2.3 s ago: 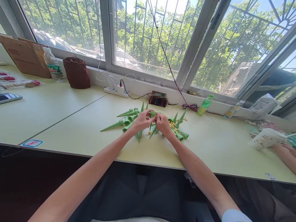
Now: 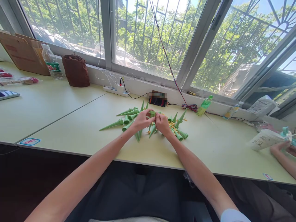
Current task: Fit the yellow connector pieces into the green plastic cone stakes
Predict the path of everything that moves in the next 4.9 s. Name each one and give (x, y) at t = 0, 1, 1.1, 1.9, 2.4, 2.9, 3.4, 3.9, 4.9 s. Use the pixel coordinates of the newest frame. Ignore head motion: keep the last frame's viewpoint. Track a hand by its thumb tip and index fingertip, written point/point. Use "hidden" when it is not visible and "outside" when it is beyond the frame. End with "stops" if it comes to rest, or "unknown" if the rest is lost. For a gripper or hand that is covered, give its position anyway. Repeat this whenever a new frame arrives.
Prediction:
left hand: (156, 118)/(155, 112) (156, 118)/(156, 113) (156, 118)/(156, 113) (156, 119)/(156, 113) (156, 119)/(153, 112) (155, 119)/(154, 114) (155, 116)/(154, 111) (156, 111)/(155, 112) (154, 114)/(156, 114)

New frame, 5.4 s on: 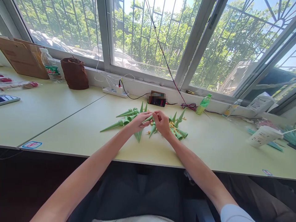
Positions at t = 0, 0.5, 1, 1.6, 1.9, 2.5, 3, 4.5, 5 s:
green plastic cone stake: (148, 119) (149, 120) (150, 120) (151, 120) (151, 119) (147, 119) (147, 120) (151, 129) (151, 129)
small yellow connector: (149, 133) (149, 133) (149, 133) (149, 133) (149, 133) hidden hidden (155, 120) (154, 119)
left hand: (154, 114)/(155, 115) (154, 115)/(155, 117) (155, 114)/(155, 117) (156, 114)/(157, 116) (154, 112)/(154, 112) (150, 112)/(150, 110) (149, 113)/(149, 111) (153, 122)/(154, 122) (152, 123)/(155, 123)
right hand: (153, 114)/(153, 115) (154, 114)/(154, 117) (154, 113)/(155, 117) (155, 113)/(155, 117) (156, 112)/(156, 113) (148, 132)/(147, 132) (150, 125)/(149, 127) (156, 114)/(155, 115) (156, 115)/(154, 115)

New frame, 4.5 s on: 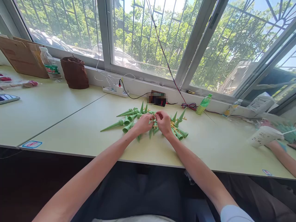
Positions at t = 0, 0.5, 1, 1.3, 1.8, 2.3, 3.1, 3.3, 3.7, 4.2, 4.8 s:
left hand: (153, 122)/(155, 122) (152, 123)/(155, 123) (151, 116)/(153, 115) (150, 115)/(153, 115) (150, 115)/(152, 114) (150, 115)/(152, 115) stops
right hand: (156, 114)/(155, 115) (156, 115)/(154, 115) (155, 115)/(154, 117) (156, 114)/(155, 117) (157, 113)/(156, 117) (155, 115)/(153, 118) (154, 116)/(153, 118) (153, 116)/(153, 119) (153, 116)/(154, 121) (152, 116)/(152, 119) (152, 116)/(153, 122)

